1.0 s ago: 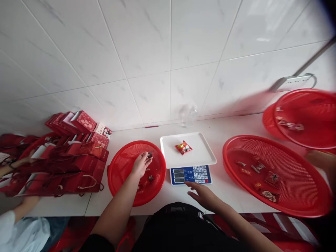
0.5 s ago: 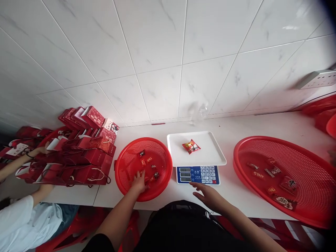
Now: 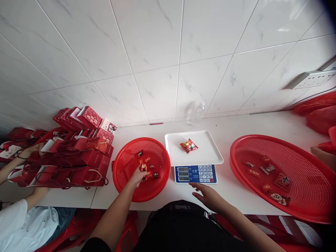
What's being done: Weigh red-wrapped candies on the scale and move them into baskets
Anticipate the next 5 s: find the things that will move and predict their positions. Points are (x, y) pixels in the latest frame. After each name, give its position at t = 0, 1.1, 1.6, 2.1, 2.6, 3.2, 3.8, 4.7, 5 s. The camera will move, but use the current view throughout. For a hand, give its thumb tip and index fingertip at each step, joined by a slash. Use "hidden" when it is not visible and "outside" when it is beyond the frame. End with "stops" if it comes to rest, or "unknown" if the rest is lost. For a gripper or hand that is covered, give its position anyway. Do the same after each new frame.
large red candy packet: (143, 168) (185, 147) (182, 147) (182, 147) (182, 147) (173, 144) (156, 172) hidden hidden
small orange-red candy: hidden hidden hidden (150, 174) (173, 154) (207, 156) stops
small dark red candy: (156, 176) (156, 176) (156, 176) (156, 176) hidden hidden hidden (178, 152) (178, 151)
left hand: (150, 172)/(147, 166) (185, 142)/(181, 142) (152, 153)/(151, 155) (152, 177)/(149, 175) (180, 157)/(176, 154) (173, 148)/(174, 139) (159, 177)/(160, 167) (180, 146)/(178, 147) (185, 147)/(184, 144)
right hand: (194, 193)/(188, 184) (201, 195)/(195, 185) (198, 195)/(193, 185) (195, 193)/(190, 184) (195, 188)/(190, 178) (204, 187)/(197, 177) (192, 189)/(187, 180) (199, 189)/(194, 179) (207, 174)/(203, 168)

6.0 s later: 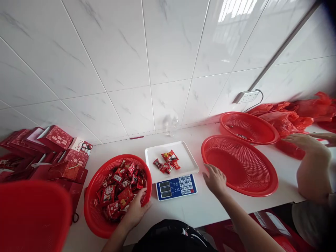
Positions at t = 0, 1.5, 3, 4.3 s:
red and yellow candy packet: (170, 157) (170, 157) (162, 157) hidden
left hand: (149, 199)/(146, 189) (153, 204)/(155, 194) (146, 207)/(146, 198) (128, 189)/(123, 179)
right hand: (200, 171)/(199, 165) (171, 172)/(167, 167) (157, 166)/(157, 158) unknown

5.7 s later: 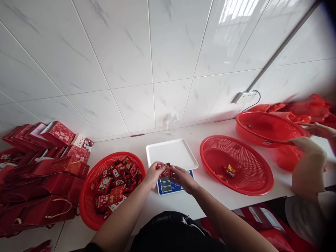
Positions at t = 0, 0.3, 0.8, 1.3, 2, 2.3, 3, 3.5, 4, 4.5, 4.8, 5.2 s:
red-wrapped candy: (167, 170) (170, 156) (170, 156) (170, 156) (170, 156) (170, 156) (170, 156) (170, 156) hidden hidden hidden hidden
red-wrapped candy: (162, 170) (164, 163) stops
small square red candy: hidden hidden (160, 162) (163, 146) (163, 146) (163, 146) (163, 146) (163, 146) (164, 145) (172, 153) stops
left hand: (166, 167)/(163, 166) (164, 159)/(162, 156) (162, 158)/(159, 155) (141, 166)/(142, 162) (125, 183)/(126, 182) (127, 180)/(122, 172) (142, 179)/(140, 177) (167, 162)/(168, 163) (171, 155)/(167, 145) (171, 156)/(170, 148) (135, 169)/(136, 165) (129, 188)/(128, 182)
right hand: (172, 167)/(168, 168) (179, 164)/(179, 161) (180, 173)/(179, 172) (182, 180)/(180, 179) (176, 181)/(175, 181) (177, 183)/(176, 183) (168, 182)/(165, 180) (178, 167)/(178, 166) (180, 167)/(178, 162) (180, 165)/(176, 160) (182, 169)/(176, 163) (189, 185)/(185, 183)

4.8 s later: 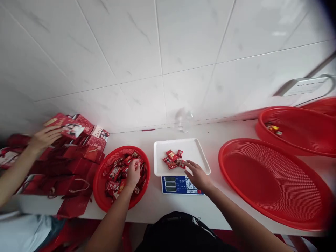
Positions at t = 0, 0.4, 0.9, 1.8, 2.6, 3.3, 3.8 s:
left hand: (139, 164)/(140, 160) (133, 180)/(133, 174) (133, 171)/(135, 173) (158, 166)/(164, 161) (140, 187)/(141, 181) (151, 180)/(149, 168) (151, 188)/(148, 175)
right hand: (187, 172)/(182, 165) (191, 191)/(188, 188) (181, 198)/(177, 194) (195, 198)/(189, 191) (202, 164)/(193, 162) (183, 175)/(183, 172) (170, 166)/(169, 156)

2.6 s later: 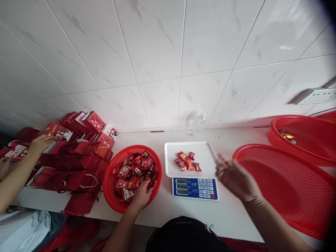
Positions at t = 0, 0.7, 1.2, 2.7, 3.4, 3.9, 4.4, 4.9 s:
left hand: (152, 188)/(152, 181) (163, 181)/(161, 168) (164, 188)/(160, 176) (196, 158)/(194, 157) (200, 190)/(195, 171) (149, 174)/(142, 163) (144, 175)/(143, 168) (139, 168)/(139, 164)
right hand: (225, 164)/(214, 162) (199, 177)/(198, 174) (183, 168)/(182, 158) (253, 193)/(251, 187) (242, 173)/(227, 174) (259, 174)/(253, 164) (230, 179)/(224, 172) (203, 179)/(199, 174)

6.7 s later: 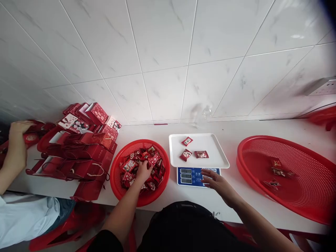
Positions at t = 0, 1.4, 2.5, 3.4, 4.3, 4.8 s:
red candy packet: hidden hidden hidden (158, 168) (212, 161) (202, 150)
left hand: (152, 167)/(149, 163) (140, 159)/(142, 161) (158, 173)/(155, 160) (156, 161)/(158, 161) (185, 155)/(185, 147) (152, 170)/(153, 162)
right hand: (201, 176)/(200, 171) (201, 184)/(198, 180) (199, 186)/(197, 182) (193, 183)/(188, 179) (212, 162)/(211, 164) (203, 153)/(203, 152)

